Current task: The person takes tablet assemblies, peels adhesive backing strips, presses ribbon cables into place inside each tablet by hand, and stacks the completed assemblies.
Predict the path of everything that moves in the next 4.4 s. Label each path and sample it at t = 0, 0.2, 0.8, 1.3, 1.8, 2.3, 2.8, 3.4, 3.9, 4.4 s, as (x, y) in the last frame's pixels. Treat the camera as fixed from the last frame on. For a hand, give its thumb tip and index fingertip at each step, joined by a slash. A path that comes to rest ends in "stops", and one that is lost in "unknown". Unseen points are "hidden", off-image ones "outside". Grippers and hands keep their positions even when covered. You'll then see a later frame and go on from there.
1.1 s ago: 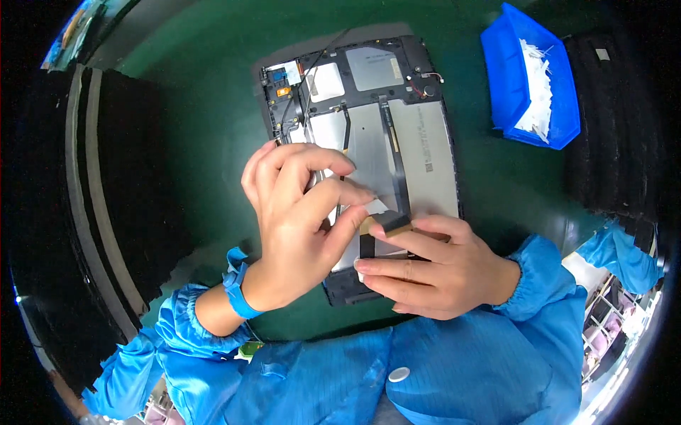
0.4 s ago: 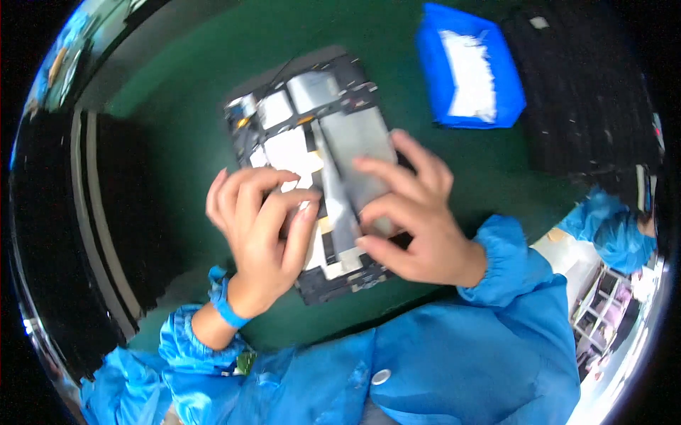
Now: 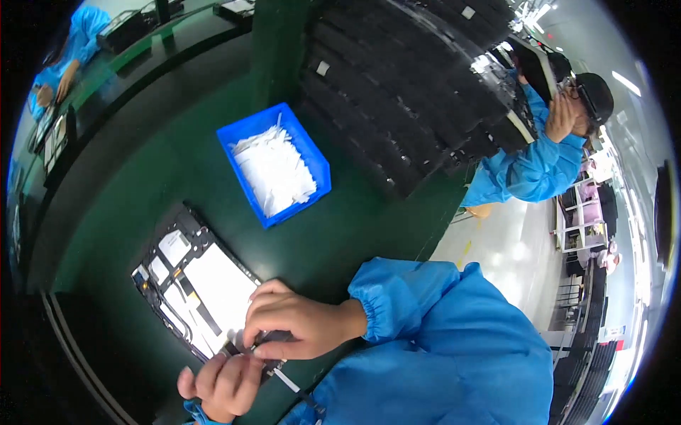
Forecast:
open tablet assembly: (208, 292) (208, 292) (208, 292) (208, 292) (208, 292) (208, 292) (208, 292) (232, 289) (113, 275) (58, 353)
narrow black ribbon cable: (285, 379) (290, 378) (251, 336) (236, 305) (240, 309) (243, 310) (243, 312) (249, 292) stops
left hand: (246, 363)/(252, 361) (249, 365)/(258, 359) (244, 330)/(235, 334) (236, 318)/(224, 320) (236, 320)/(224, 324) (236, 320)/(222, 323) (233, 323)/(220, 327) (206, 335)/(181, 313) (201, 314)/(182, 295) (194, 291)/(184, 274)
right hand: (261, 351)/(256, 344) (261, 350)/(262, 346) (288, 184)/(278, 169) (295, 343)/(277, 341) (292, 347)/(278, 343) (295, 350)/(279, 344) (282, 362)/(279, 356) (273, 284)/(255, 235) (73, 279)/(62, 215) unknown

